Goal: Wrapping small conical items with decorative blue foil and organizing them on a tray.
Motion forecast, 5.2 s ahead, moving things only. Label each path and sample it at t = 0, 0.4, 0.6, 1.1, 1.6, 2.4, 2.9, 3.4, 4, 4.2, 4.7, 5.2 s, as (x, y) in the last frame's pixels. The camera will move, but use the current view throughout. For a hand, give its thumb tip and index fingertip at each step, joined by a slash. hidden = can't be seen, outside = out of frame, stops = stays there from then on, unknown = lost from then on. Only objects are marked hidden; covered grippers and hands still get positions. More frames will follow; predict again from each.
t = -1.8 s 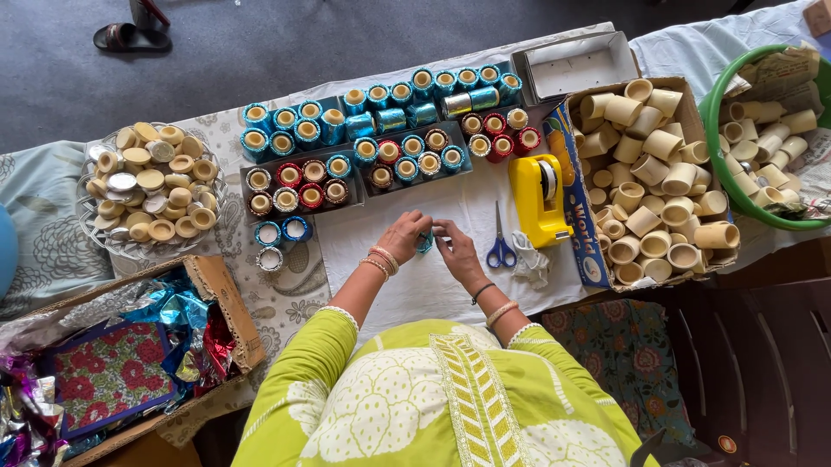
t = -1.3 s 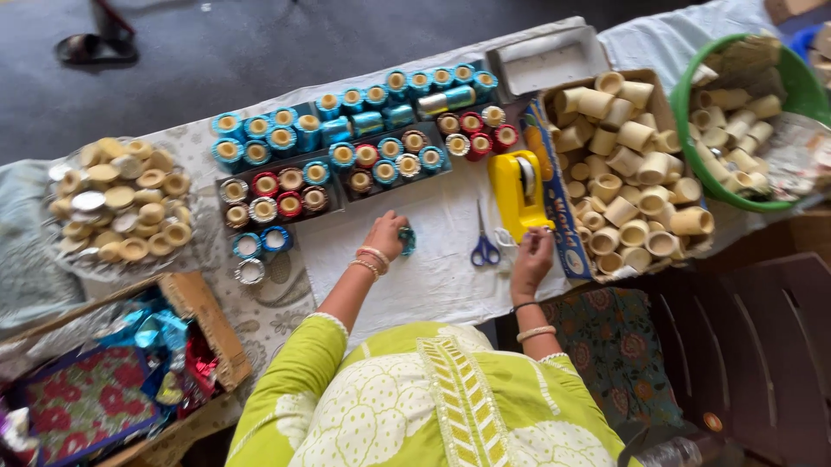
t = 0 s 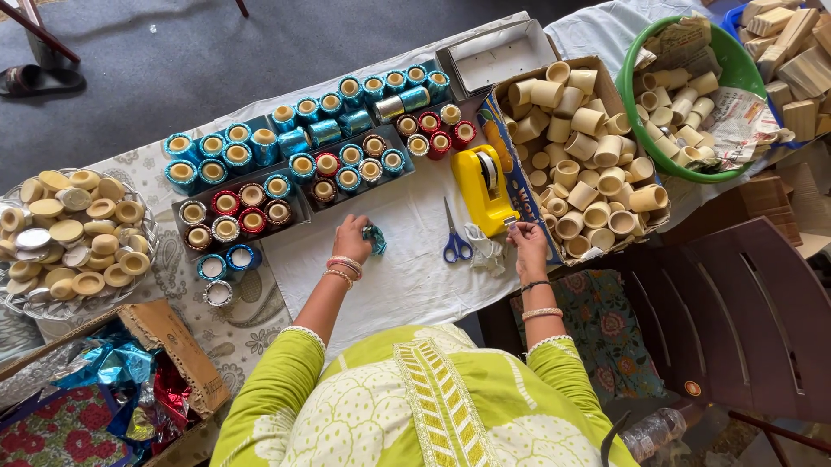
right hand: (513, 222)/(517, 222) (509, 228)/(509, 230) (487, 246)/(487, 244) (375, 246)/(377, 242) (372, 247)/(376, 242) (374, 246)/(386, 227) (400, 234)/(403, 227) (399, 227)/(396, 222) (519, 225)/(519, 219) (542, 225)/(539, 217) (508, 213)/(512, 210) (516, 214)/(522, 212)

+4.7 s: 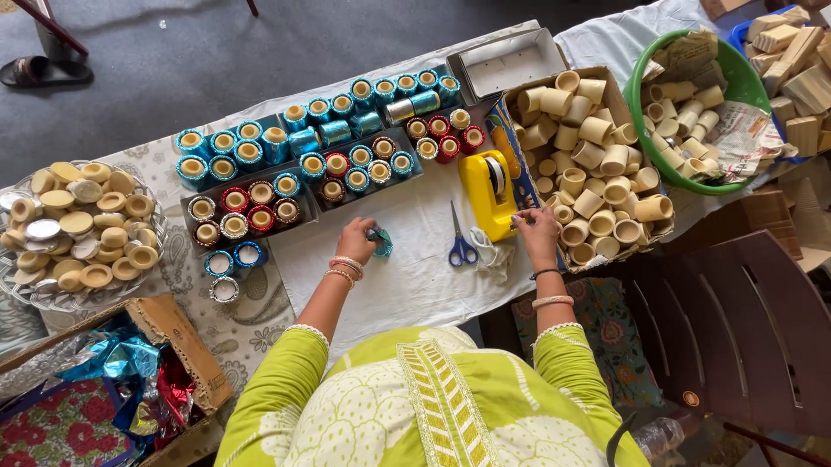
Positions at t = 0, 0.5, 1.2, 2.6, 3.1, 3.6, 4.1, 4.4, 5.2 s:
right hand: (513, 217)/(517, 214) (520, 219)/(526, 216) (514, 230)/(519, 231) (381, 248)/(384, 244) (376, 251)/(381, 244) (381, 252)/(381, 248) (379, 253)/(380, 246) (377, 251)/(391, 228) (381, 246)/(387, 234)

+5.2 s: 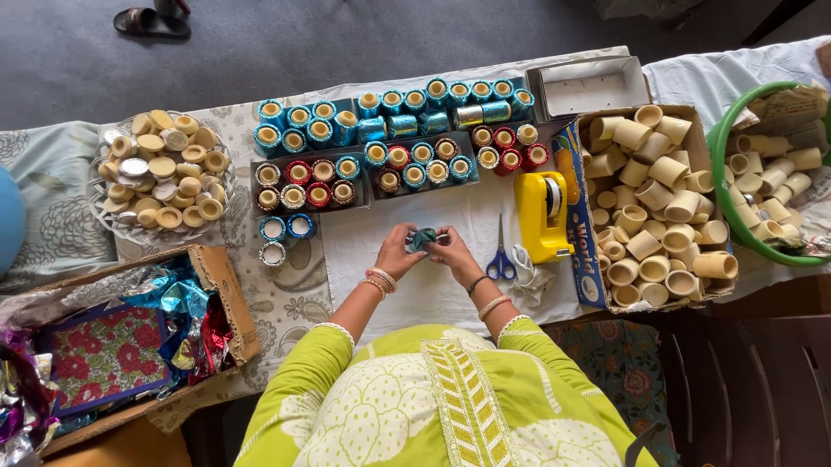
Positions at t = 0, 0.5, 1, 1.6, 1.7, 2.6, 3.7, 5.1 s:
right hand: (426, 243)/(434, 233) (433, 238)/(435, 235) (430, 241)/(431, 227) (423, 237)/(427, 220) (423, 235)/(422, 217) (423, 241)/(428, 224) (419, 241)/(424, 224) (416, 243)/(413, 236)

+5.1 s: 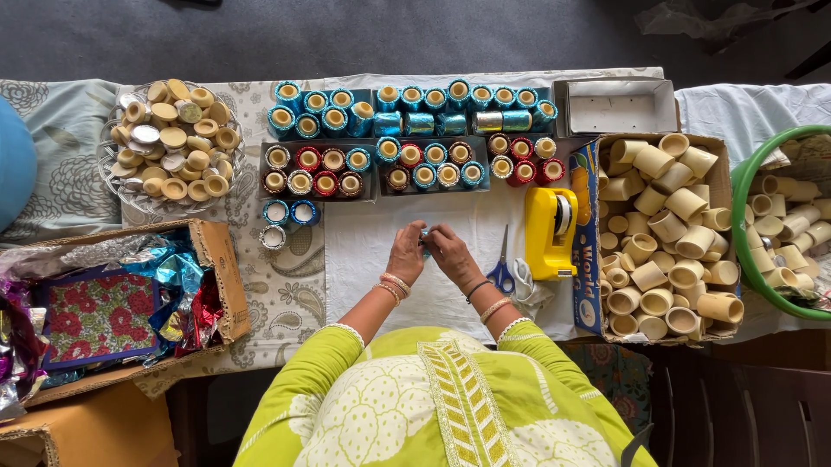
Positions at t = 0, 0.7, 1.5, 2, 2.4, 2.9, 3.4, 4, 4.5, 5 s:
right hand: (428, 243)/(426, 237) (440, 264)/(424, 247) (447, 246)/(440, 235) (444, 255)/(434, 236) (542, 254)/(546, 242) (581, 266)/(583, 262) (575, 258)/(579, 258) (577, 268)/(582, 269) (542, 290)/(543, 290) (449, 228)/(452, 226)

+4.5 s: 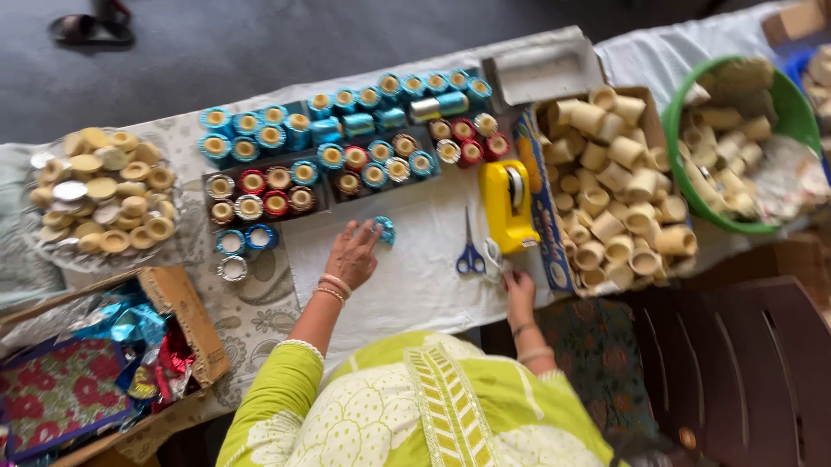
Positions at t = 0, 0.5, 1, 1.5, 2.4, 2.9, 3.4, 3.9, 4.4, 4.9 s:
left hand: (369, 251)/(378, 224) (369, 253)/(378, 226) (370, 259)/(377, 232) (370, 252)/(373, 224) (384, 240)/(386, 209) (387, 240)/(379, 215) (380, 233)/(378, 217) (380, 231)/(373, 215) (375, 221)/(374, 216) (370, 216)/(369, 213)
right hand: (504, 265)/(506, 265) (398, 225)/(400, 222) (381, 223)/(383, 218) (380, 226)/(396, 204) (417, 227)/(413, 228) (390, 239)/(393, 205) (402, 222)/(394, 211) (389, 226)/(390, 208) (396, 226)/(392, 213) (394, 232)/(390, 211)

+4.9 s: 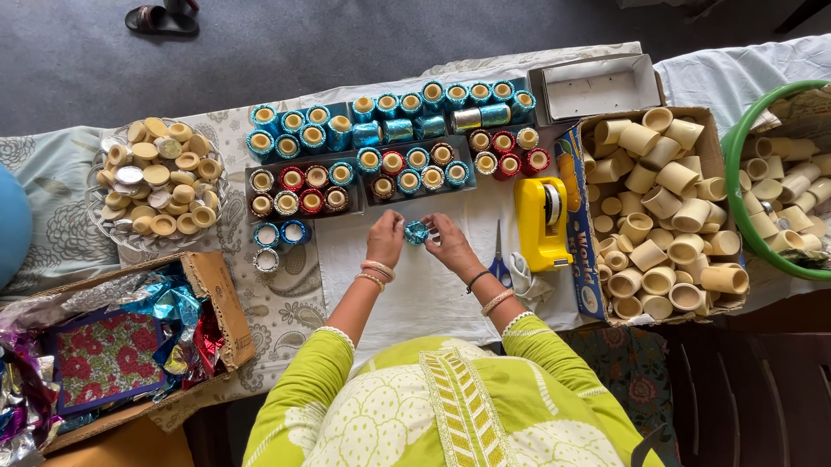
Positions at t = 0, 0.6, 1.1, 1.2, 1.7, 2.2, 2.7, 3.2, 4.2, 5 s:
left hand: (404, 224)/(403, 221) (414, 229)/(414, 226) (392, 239)/(391, 230) (393, 246)/(392, 230) (397, 240)/(399, 224) (404, 234)/(401, 222) (410, 233)/(402, 221) (396, 238)/(396, 227) (406, 244)/(408, 230) (400, 241)/(406, 237)
right hand: (425, 241)/(423, 221) (418, 238)/(423, 223) (423, 232)/(425, 219) (420, 240)/(420, 216) (412, 238)/(414, 212) (413, 236)/(417, 215) (419, 235)/(416, 220) (419, 234)/(414, 220) (424, 242)/(413, 229) (418, 224)/(418, 220)

